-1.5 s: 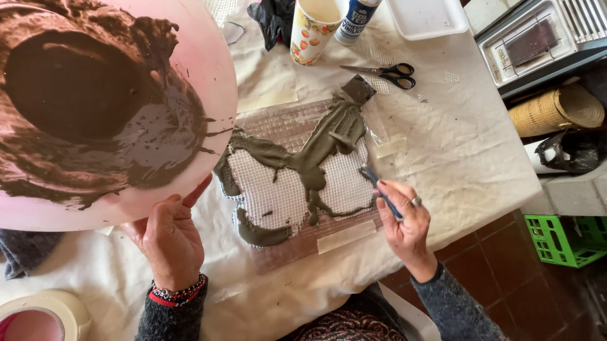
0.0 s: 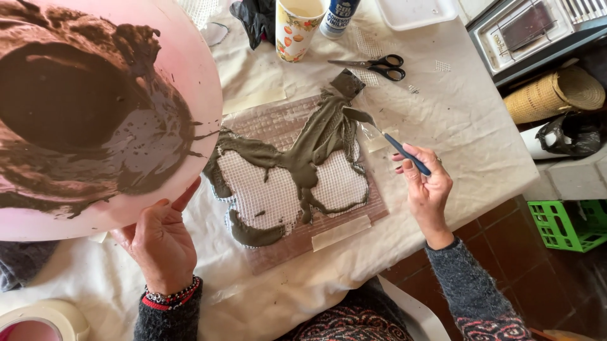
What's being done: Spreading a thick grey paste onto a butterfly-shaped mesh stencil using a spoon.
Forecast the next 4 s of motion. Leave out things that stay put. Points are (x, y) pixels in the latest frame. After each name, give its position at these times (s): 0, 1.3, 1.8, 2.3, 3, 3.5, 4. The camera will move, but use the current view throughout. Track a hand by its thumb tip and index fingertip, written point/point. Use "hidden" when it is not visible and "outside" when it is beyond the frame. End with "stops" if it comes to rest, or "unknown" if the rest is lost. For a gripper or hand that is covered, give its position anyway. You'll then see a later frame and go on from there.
pink plastic bowl: (81, 106) (78, 106) (74, 105) (77, 105) (71, 109) (69, 107) (68, 113)
spoon with blue handle: (385, 136) (381, 173) (365, 129) (373, 179) (361, 187) (346, 142) (362, 200)
left hand: (165, 207)/(114, 186) (167, 208)/(109, 185) (169, 210)/(151, 204) (171, 205)/(132, 181) (167, 209)/(114, 181) (165, 205)/(120, 186) (165, 206)/(126, 184)
right hand: (406, 160)/(405, 146) (409, 194)/(406, 180) (388, 149)/(386, 136) (405, 198)/(401, 184) (390, 204)/(386, 189) (379, 158)/(373, 146) (395, 214)/(388, 199)

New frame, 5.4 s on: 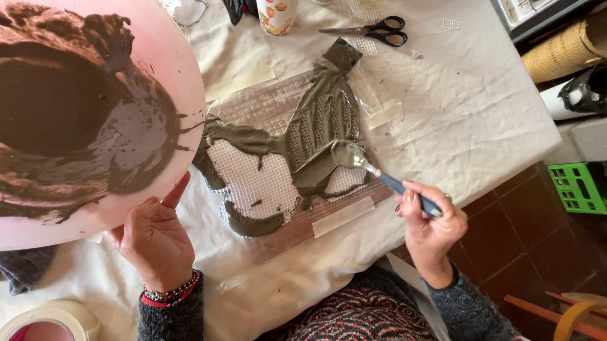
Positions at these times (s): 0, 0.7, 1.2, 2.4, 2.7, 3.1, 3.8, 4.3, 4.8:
pink plastic bowl: (66, 112) (62, 108) (63, 106) (57, 101) (57, 103) (59, 102) (51, 103) (56, 97) (52, 106)
spoon with blue handle: (382, 176) (397, 122) (410, 162) (384, 84) (387, 113) (404, 160) (399, 114) (378, 82) (375, 138)
left hand: (157, 205)/(99, 182) (156, 205)/(114, 184) (156, 205)/(105, 178) (158, 203)/(93, 176) (155, 199)/(95, 175) (153, 202)/(88, 177) (160, 203)/(99, 176) (161, 200)/(136, 192) (153, 203)/(99, 184)
right hand: (409, 188)/(409, 180) (439, 121)/(430, 121) (457, 150)/(445, 158) (429, 75)/(416, 80) (435, 102)/(421, 108) (455, 137)/(437, 148) (443, 106)/(433, 110) (422, 71)/(411, 77) (425, 118)/(408, 126)

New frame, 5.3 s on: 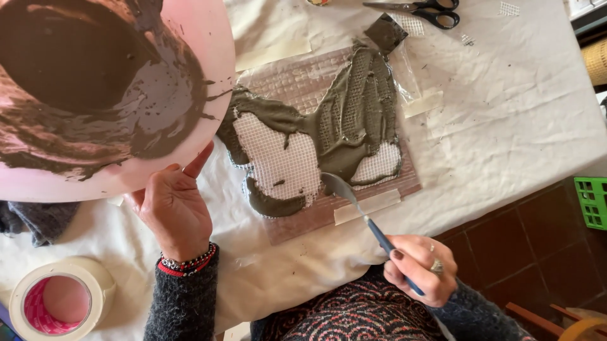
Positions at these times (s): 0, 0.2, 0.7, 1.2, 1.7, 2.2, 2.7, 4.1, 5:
pink plastic bowl: (87, 68) (85, 67) (97, 72) (96, 72) (95, 70) (100, 69) (103, 69) (110, 70) (111, 71)
spoon with blue handle: (369, 224) (368, 211) (421, 200) (423, 201) (415, 196) (415, 155) (425, 180) (386, 202) (430, 205)
right hand: (384, 258)/(400, 253) (384, 242)/(400, 239) (463, 216)/(467, 219) (473, 204)/(469, 207) (465, 187)/(459, 195) (467, 143)/(455, 152) (475, 156)/(466, 173) (394, 223)/(424, 227) (434, 216)/(459, 234)

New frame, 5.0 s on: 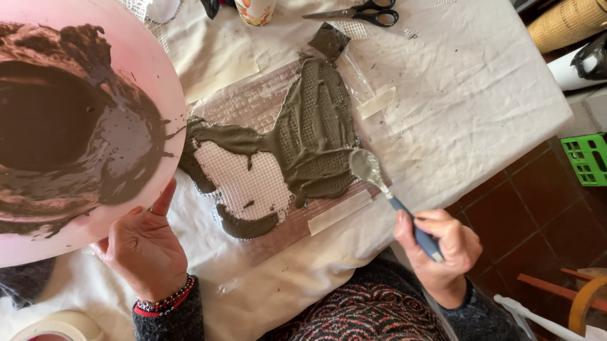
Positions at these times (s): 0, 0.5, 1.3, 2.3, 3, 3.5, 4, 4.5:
spoon with blue handle: (392, 200) (355, 184) (362, 217) (367, 205) (399, 162) (371, 144) (408, 192) (397, 165)
right hand: (398, 209)/(423, 223) (356, 198)/(379, 208) (380, 232)/(406, 238) (374, 220)/(396, 226) (427, 154)/(440, 171) (388, 130)/(406, 145) (432, 189)/(449, 202) (419, 161)/(432, 174)

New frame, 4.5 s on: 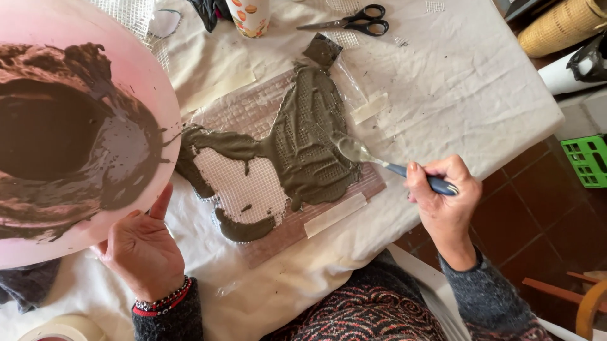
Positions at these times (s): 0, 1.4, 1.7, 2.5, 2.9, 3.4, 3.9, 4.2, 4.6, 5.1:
pink plastic bowl: (52, 136) (65, 134) (67, 134) (61, 134) (50, 134) (58, 135) (57, 137) (53, 135) (41, 138) (20, 133)
spoon with blue handle: (391, 167) (392, 182) (416, 178) (404, 150) (348, 124) (391, 155) (396, 152) (418, 135) (404, 115) (355, 128)
left hand: (137, 217)/(85, 198) (139, 215)/(94, 196) (137, 213)/(85, 191) (139, 214)/(84, 193) (141, 216)/(95, 197) (138, 215)/(89, 197) (137, 218)/(84, 193) (136, 215)/(80, 194) (138, 220)/(80, 197) (154, 216)/(121, 211)
right hand: (412, 163)/(426, 174) (424, 180)/(428, 179) (448, 169)/(452, 173) (445, 130)/(442, 142) (377, 88)/(374, 105) (421, 119)/(418, 134) (431, 116)/(428, 132) (456, 102)/(452, 119) (444, 88)/(437, 105) (397, 107)/(394, 113)

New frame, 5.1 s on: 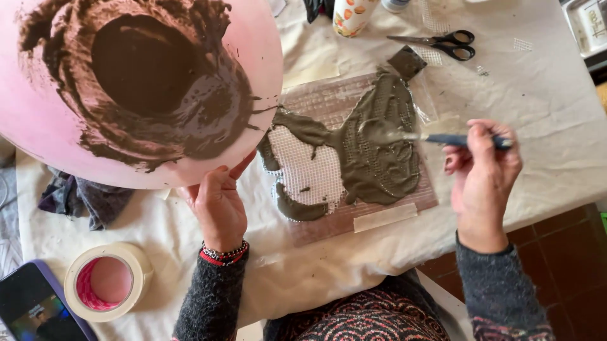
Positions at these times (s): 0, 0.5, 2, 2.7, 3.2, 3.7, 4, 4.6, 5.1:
pink plastic bowl: (142, 71) (128, 83) (128, 86) (132, 83) (134, 83) (133, 84) (133, 86) (135, 86) (136, 90)
spoon with blue handle: (429, 138) (421, 152) (325, 206) (331, 215) (415, 180) (337, 220) (370, 205) (347, 231) (369, 221)
left hand: (224, 174)/(199, 162) (215, 172)/(183, 158) (211, 173)/(178, 150) (208, 170)/(174, 146) (212, 173)/(180, 154) (212, 174)/(173, 151) (210, 172)/(177, 153) (212, 171)/(184, 151) (209, 173)/(173, 149)
right hand: (481, 127)/(474, 132) (440, 167)/(451, 175) (331, 226)/(335, 212) (338, 236)/(343, 224) (419, 196)/(427, 187) (344, 244)/(349, 228) (375, 229)/(381, 216) (354, 257)/(355, 240) (378, 245)/(380, 234)

